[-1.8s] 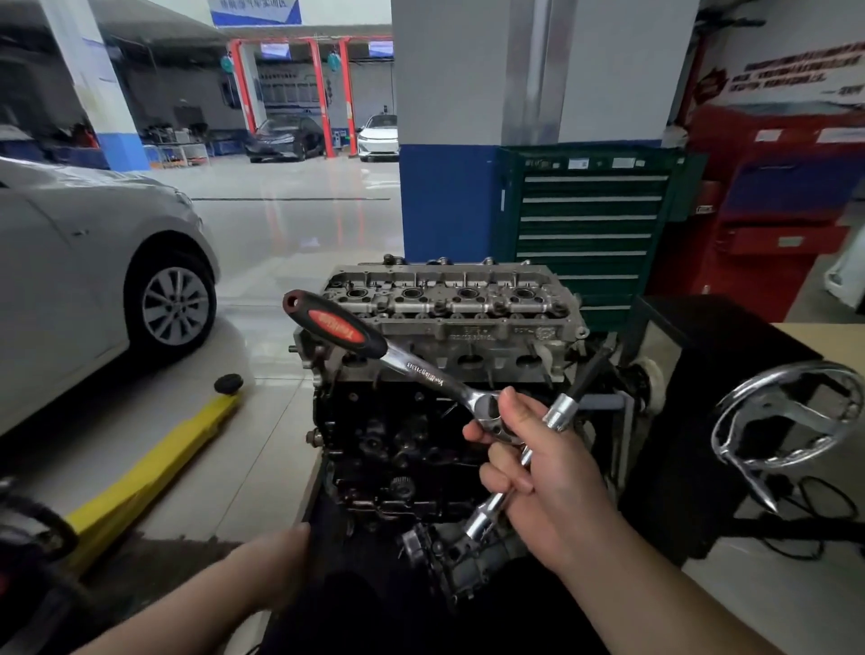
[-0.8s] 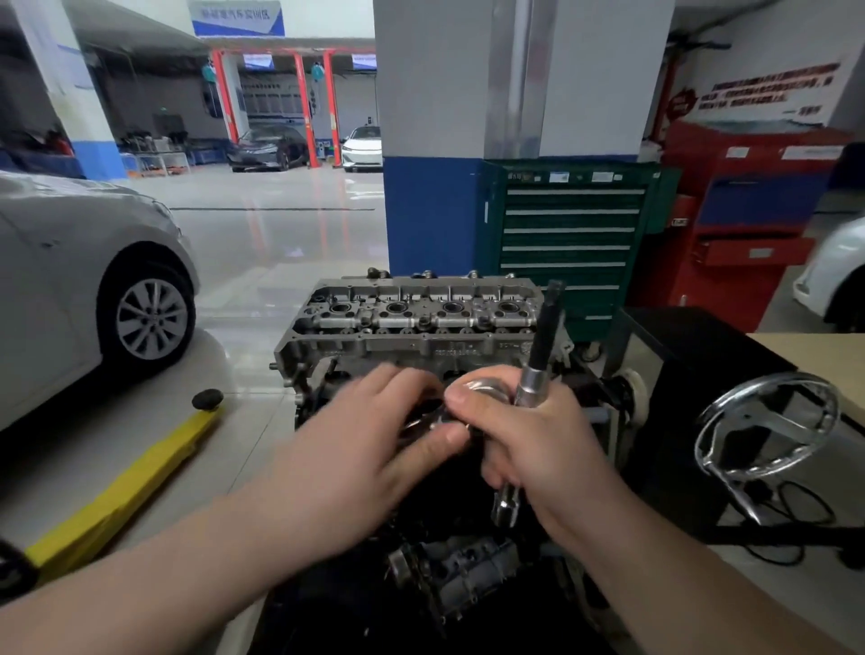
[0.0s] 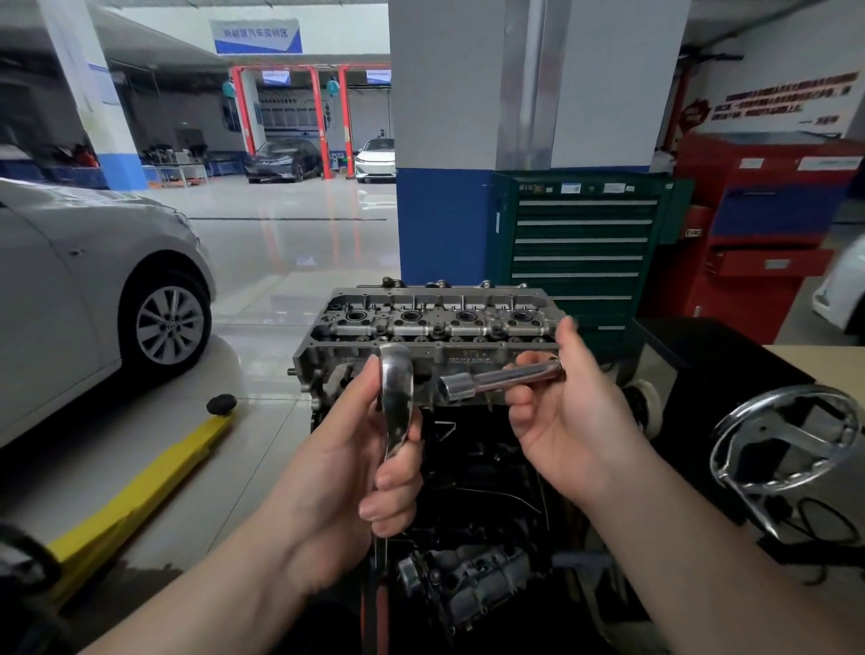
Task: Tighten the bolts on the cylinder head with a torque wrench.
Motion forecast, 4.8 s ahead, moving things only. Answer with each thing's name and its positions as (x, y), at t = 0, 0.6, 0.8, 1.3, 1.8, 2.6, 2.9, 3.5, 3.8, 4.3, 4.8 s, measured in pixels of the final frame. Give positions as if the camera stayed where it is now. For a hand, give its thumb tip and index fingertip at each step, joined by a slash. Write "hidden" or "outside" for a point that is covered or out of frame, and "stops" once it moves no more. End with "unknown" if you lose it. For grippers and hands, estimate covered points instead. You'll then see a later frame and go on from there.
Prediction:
ratchet wrench with red and black handle: (384, 506) (381, 491) (391, 491) (393, 476) (501, 428) (684, 185) (671, 185) (670, 178) (691, 174) (726, 180) (688, 166)
chrome extension bar with black bit socket: (520, 375) (516, 352) (510, 352) (508, 360) (512, 331) (571, 251) (576, 256) (578, 253) (575, 253) (582, 253) (574, 254)
left hand: (382, 357)/(416, 435) (369, 329)/(406, 408) (386, 338)/(419, 419) (400, 342)/(437, 412) (505, 282)/(534, 312) (561, 279)/(577, 253) (569, 279)/(580, 263) (574, 274)/(582, 260) (571, 272)/(582, 257) (575, 271)/(588, 250) (595, 208)/(599, 223)
right hand: (557, 315)/(513, 361) (536, 321)/(510, 337) (526, 317)/(508, 341) (523, 317)/(473, 347) (496, 258)/(490, 274) (571, 189)/(597, 191) (572, 193)/(591, 192) (571, 187)/(591, 192) (552, 182)/(587, 183) (590, 167)/(604, 177) (577, 166)/(590, 183)

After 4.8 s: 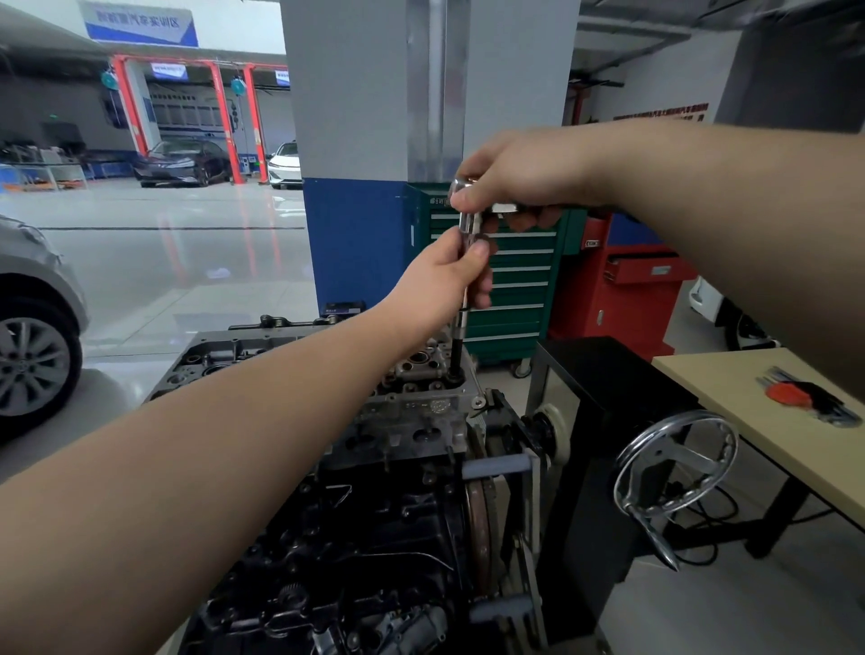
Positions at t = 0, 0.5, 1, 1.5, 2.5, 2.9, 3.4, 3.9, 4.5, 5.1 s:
ratchet wrench with red and black handle: (568, 203) (545, 201) (524, 196) (627, 231) (590, 232) (568, 189) (528, 188) (516, 189) (609, 238) (527, 250)
left hand: (479, 244)/(486, 259) (497, 230)/(482, 258) (499, 238)/(484, 262) (481, 254)/(489, 277) (495, 247)/(490, 266) (483, 250)/(469, 263) (483, 249)/(472, 265) (482, 253)/(468, 265) (490, 265)/(465, 272) (484, 265)/(472, 273)
right hand: (454, 199)/(472, 216) (444, 197)/(490, 222) (437, 209)/(480, 197) (485, 217)/(490, 226) (463, 236)/(477, 241) (482, 232)/(448, 204) (456, 205)/(469, 210) (458, 201)/(475, 187) (489, 223)/(501, 217) (496, 215)/(432, 186)

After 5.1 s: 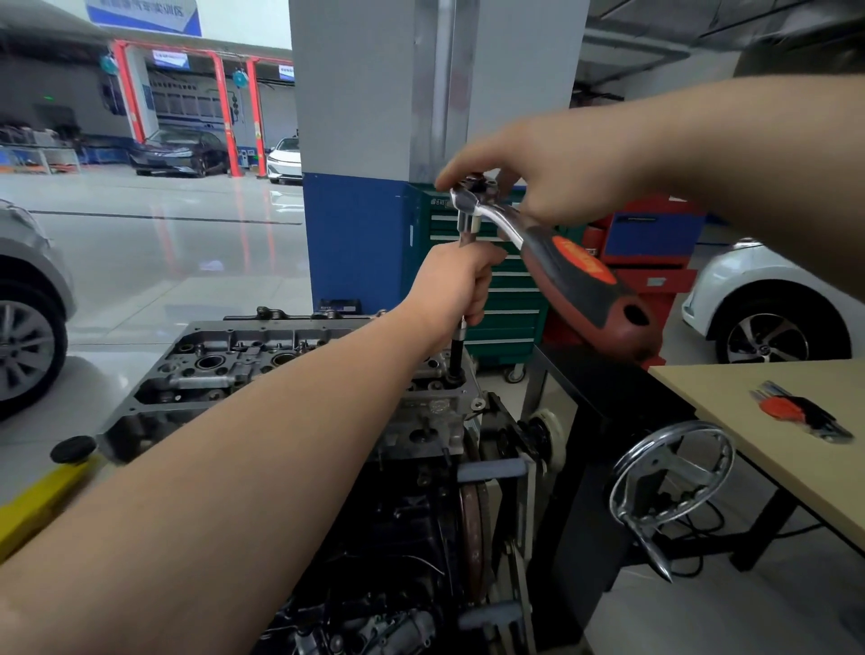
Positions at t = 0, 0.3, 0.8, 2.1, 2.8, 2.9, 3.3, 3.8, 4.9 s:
ratchet wrench with red and black handle: (538, 250) (521, 245) (523, 247) (522, 233) (371, 174) (420, 165) (328, 204) (345, 182) (322, 192)
left hand: (491, 265)/(480, 272) (497, 262)/(478, 276) (495, 260)/(477, 275) (490, 258)/(482, 268) (488, 241)/(471, 270) (490, 244)/(475, 277) (487, 258)/(471, 272) (472, 281)/(466, 280) (492, 284)/(465, 300)
right hand: (508, 213)/(444, 181) (490, 201)/(435, 172) (467, 176)/(455, 189) (500, 218)/(415, 199) (422, 197)/(430, 200) (465, 197)/(460, 212) (398, 196)/(424, 211) (382, 183)/(418, 202) (366, 175)/(437, 207)

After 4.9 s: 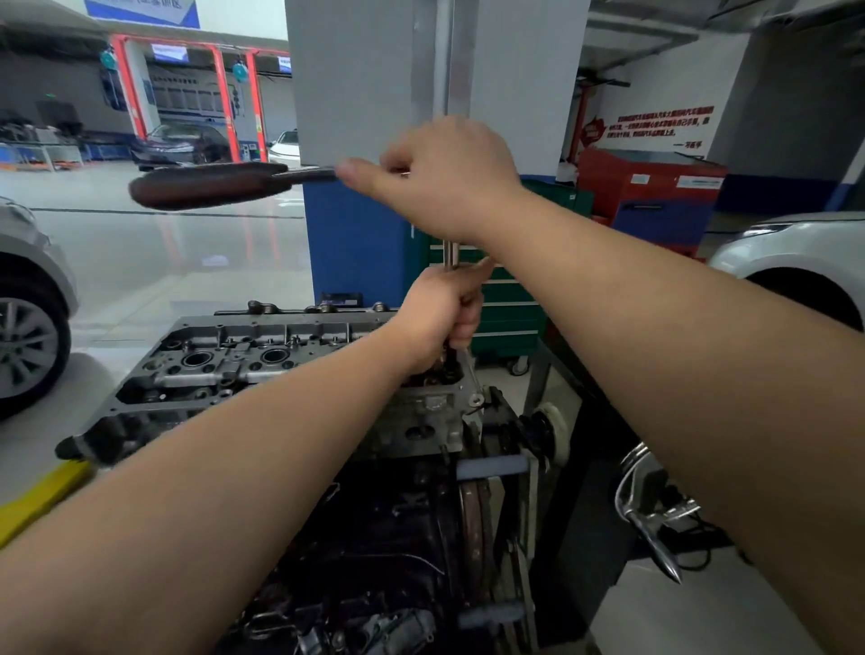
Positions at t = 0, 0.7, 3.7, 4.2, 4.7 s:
ratchet wrench with red and black handle: (304, 176) (294, 180) (335, 170) (364, 168) (377, 163)
right hand: (351, 156)/(429, 191) (349, 177)/(436, 187) (341, 168)/(422, 179) (382, 161)/(406, 179) (408, 157)/(408, 182)

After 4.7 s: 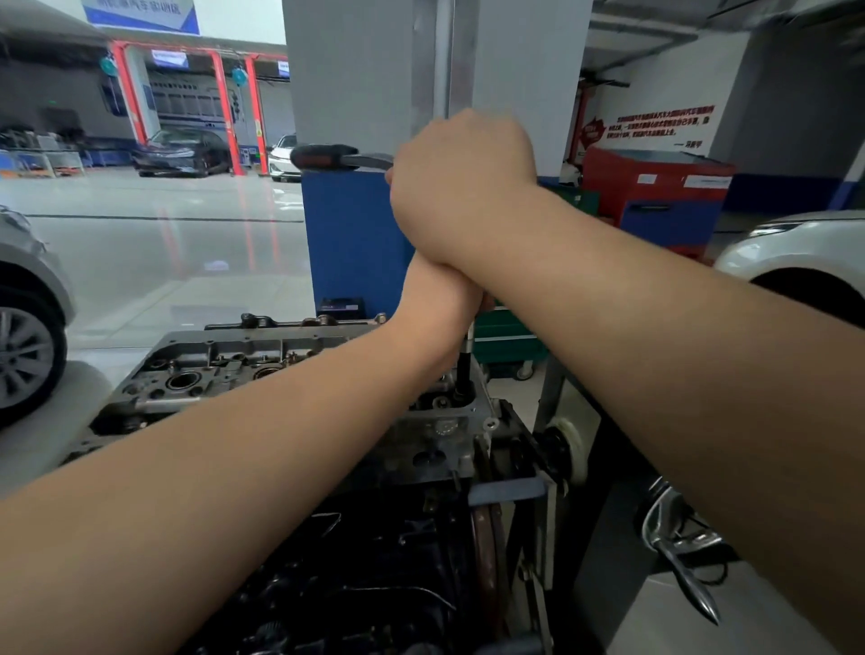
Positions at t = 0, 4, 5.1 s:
ratchet wrench with red and black handle: (378, 162) (320, 173) (382, 166)
left hand: (464, 256)/(474, 259) (482, 268)/(485, 268) (420, 100)/(385, 182)
right hand: (413, 155)/(413, 183) (362, 175)/(443, 193) (438, 269)/(448, 281)

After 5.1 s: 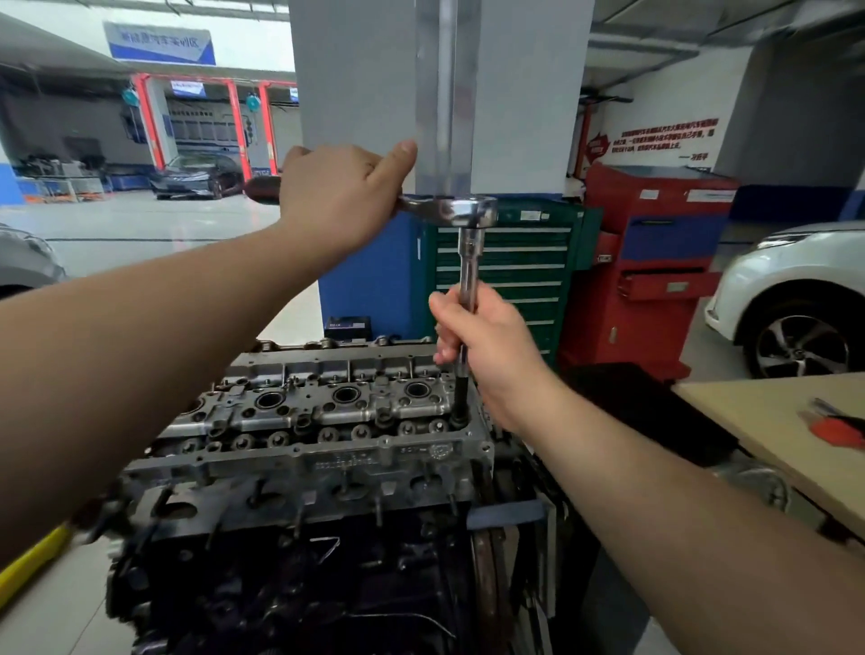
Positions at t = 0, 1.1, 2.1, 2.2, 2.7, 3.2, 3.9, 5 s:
ratchet wrench with red and black handle: (376, 201) (303, 238) (347, 232) (338, 191) (354, 259) (384, 274) (384, 198) (306, 215)
left hand: (410, 141)/(380, 215) (255, 290)/(258, 231) (510, 299)/(497, 329) (510, 298)/(487, 333) (502, 310)/(469, 333) (490, 321)/(482, 345) (478, 318)/(486, 351) (481, 326)/(490, 357)
right hand: (430, 298)/(440, 309) (439, 288)/(445, 324) (414, 223)/(433, 236) (430, 211)/(441, 225) (373, 264)/(410, 245) (416, 242)/(416, 252) (408, 189)/(403, 201) (334, 207)/(425, 244)

